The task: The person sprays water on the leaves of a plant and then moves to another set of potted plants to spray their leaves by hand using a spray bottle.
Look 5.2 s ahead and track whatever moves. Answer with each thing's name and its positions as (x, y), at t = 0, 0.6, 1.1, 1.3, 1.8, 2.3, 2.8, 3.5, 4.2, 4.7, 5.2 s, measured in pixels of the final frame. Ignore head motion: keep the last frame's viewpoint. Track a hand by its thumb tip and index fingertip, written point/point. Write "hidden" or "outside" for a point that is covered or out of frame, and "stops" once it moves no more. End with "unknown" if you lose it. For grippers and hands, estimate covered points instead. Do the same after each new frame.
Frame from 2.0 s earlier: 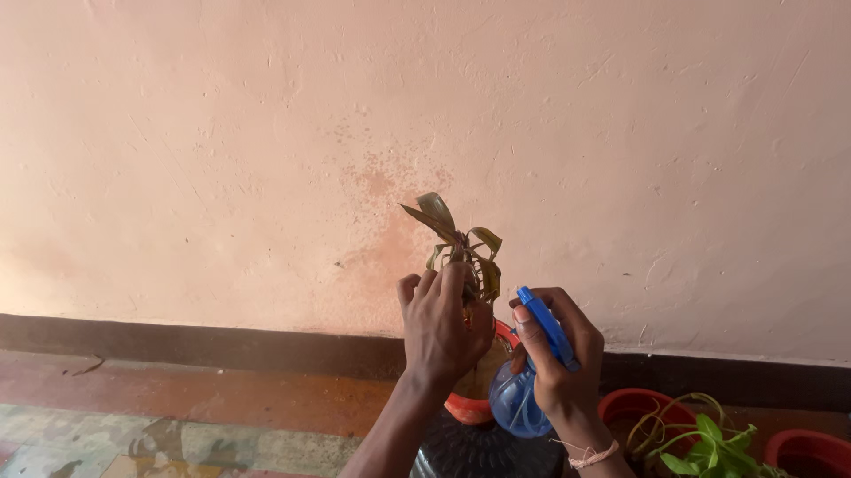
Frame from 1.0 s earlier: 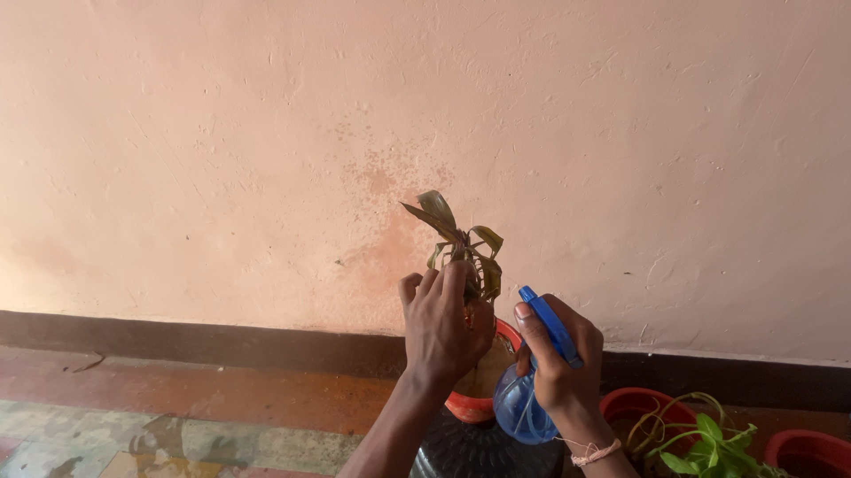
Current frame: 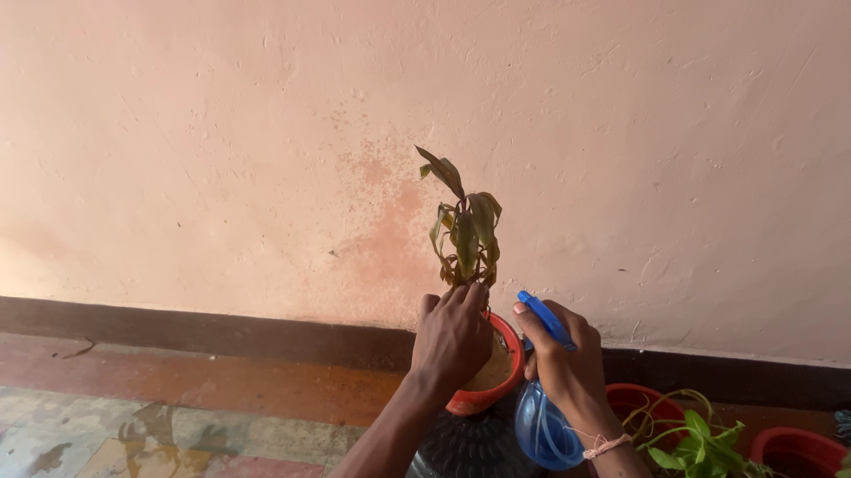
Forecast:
left hand: (480, 315)/(481, 302) (489, 329)/(491, 314) (496, 349)/(492, 332) (506, 352)/(496, 338) (498, 404)/(505, 386) (429, 368)/(439, 372) (482, 320)/(496, 277) (480, 324)/(484, 276) (481, 328)/(494, 272) (482, 309)/(501, 254) (500, 295)/(496, 277)
right hand: (520, 304)/(515, 328) (514, 305)/(514, 332) (513, 309)/(514, 331) (511, 317)/(514, 334) (506, 323)/(508, 341) (510, 320)/(511, 334) (517, 316)/(521, 333) (519, 306)/(522, 333) (521, 301)/(519, 324) (526, 295)/(525, 302) (524, 294)/(528, 322)

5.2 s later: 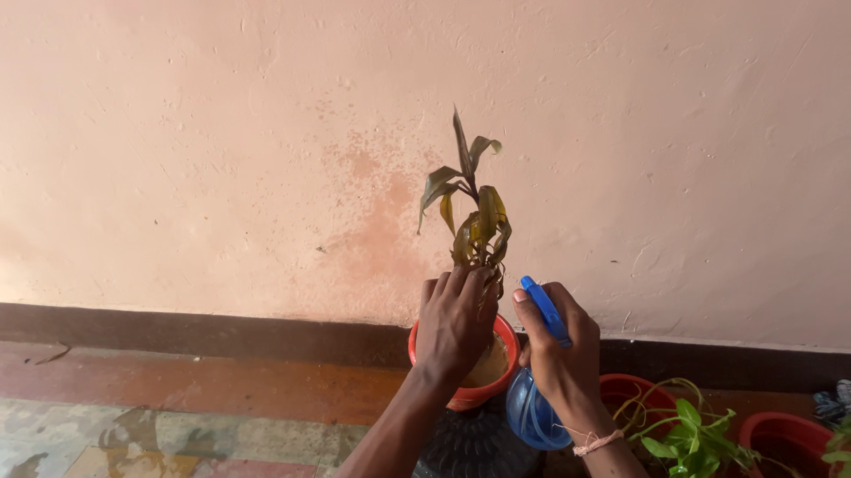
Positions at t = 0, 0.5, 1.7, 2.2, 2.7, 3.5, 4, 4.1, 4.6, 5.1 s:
left hand: (494, 290)/(490, 271) (486, 288)/(489, 271) (488, 304)/(483, 250) (487, 306)/(482, 251) (479, 295)/(479, 251) (497, 281)/(502, 229) (475, 269)/(480, 258) (470, 271)/(477, 256) (477, 282)/(483, 263) (480, 285)/(483, 256)

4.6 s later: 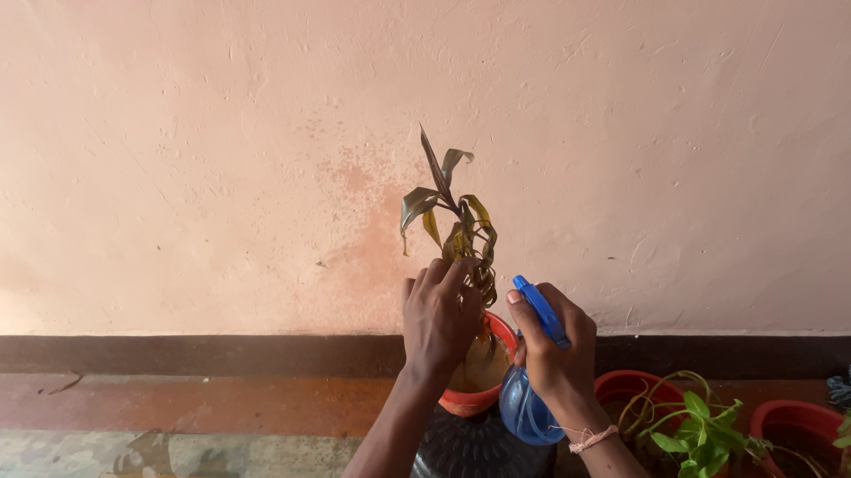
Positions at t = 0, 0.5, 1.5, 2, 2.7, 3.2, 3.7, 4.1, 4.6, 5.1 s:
left hand: (467, 284)/(471, 265) (469, 288)/(471, 259) (466, 290)/(471, 252) (467, 290)/(470, 252) (464, 291)/(467, 262) (466, 289)/(468, 280) (466, 291)/(469, 275) (474, 310)/(493, 283) (461, 311)/(466, 271) (457, 312)/(465, 273)
right hand: (514, 291)/(519, 325) (513, 291)/(515, 324) (516, 288)/(517, 321) (515, 288)/(520, 327) (506, 296)/(507, 316) (506, 299)/(507, 327) stops

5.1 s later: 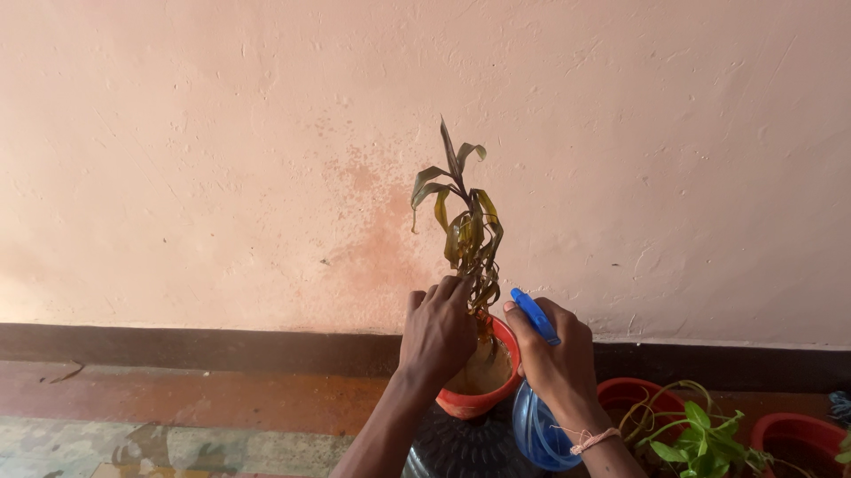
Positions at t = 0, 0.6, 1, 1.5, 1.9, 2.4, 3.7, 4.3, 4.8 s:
left hand: (462, 311)/(470, 273) (464, 319)/(475, 281) (478, 319)/(485, 304) (473, 320)/(483, 306) (475, 321)/(481, 315) (477, 325)/(481, 321) (468, 328)/(473, 317) stops
right hand: (511, 303)/(512, 334) (505, 310)/(514, 318) (505, 309)/(512, 336) (508, 308)/(511, 339) (505, 309)/(512, 345) (499, 320)/(509, 340) (503, 320)/(512, 324) (505, 327)/(512, 354) (504, 329)/(509, 358)

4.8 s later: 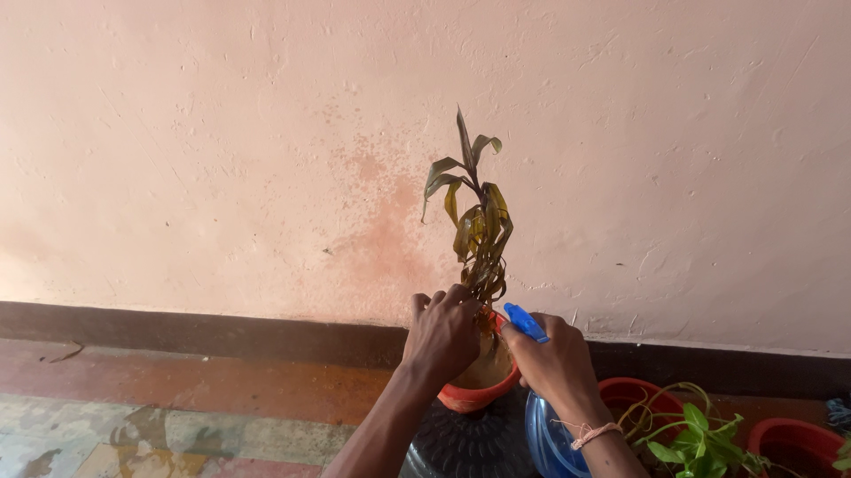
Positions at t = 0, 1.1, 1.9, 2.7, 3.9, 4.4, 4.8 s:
left hand: (469, 322)/(477, 311) (461, 334)/(467, 321) (459, 350)/(483, 316) (458, 345)/(478, 312) (456, 354)/(469, 317) (456, 350)/(472, 315) (457, 346)/(472, 316)
right hand: (510, 326)/(513, 356) (509, 333)/(512, 348) (509, 332)/(516, 331) (510, 335)/(519, 343) (512, 338)/(516, 354) (505, 340)/(519, 333) (505, 337)/(515, 357)

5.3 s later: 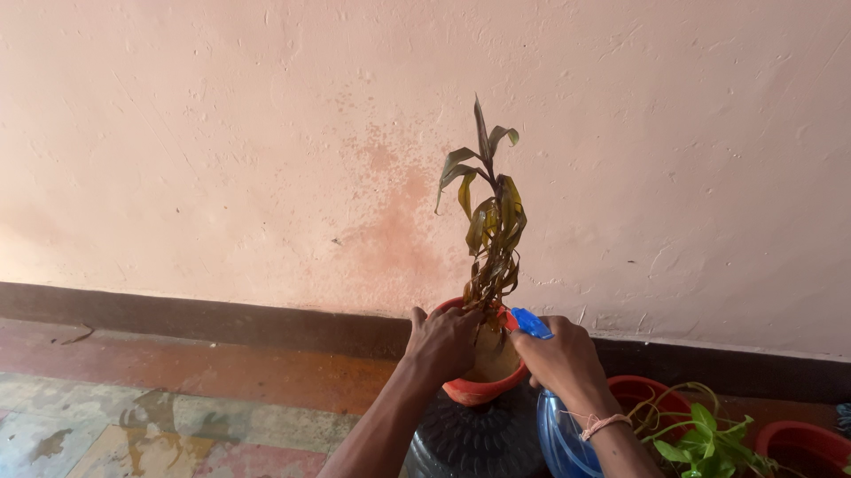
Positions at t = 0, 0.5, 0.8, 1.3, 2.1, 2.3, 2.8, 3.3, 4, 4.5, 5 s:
left hand: (464, 343)/(481, 317) (462, 344)/(482, 317) (464, 343)/(483, 318) (468, 344)/(488, 309) (490, 345)/(484, 305) (474, 340)/(481, 306) (466, 357)/(483, 311) (466, 369)/(483, 312) (463, 369)/(480, 316) (486, 343)/(497, 306) (490, 326)/(497, 298)
right hand: (520, 337)/(527, 357) (518, 336)/(527, 352) (519, 336)/(528, 359) (519, 336)/(532, 361) (517, 339)/(521, 347) (520, 336)/(522, 352) (520, 339)/(523, 359) (517, 347)/(523, 345) (522, 343)/(525, 358) (523, 330)/(523, 338) (536, 318)/(532, 332)

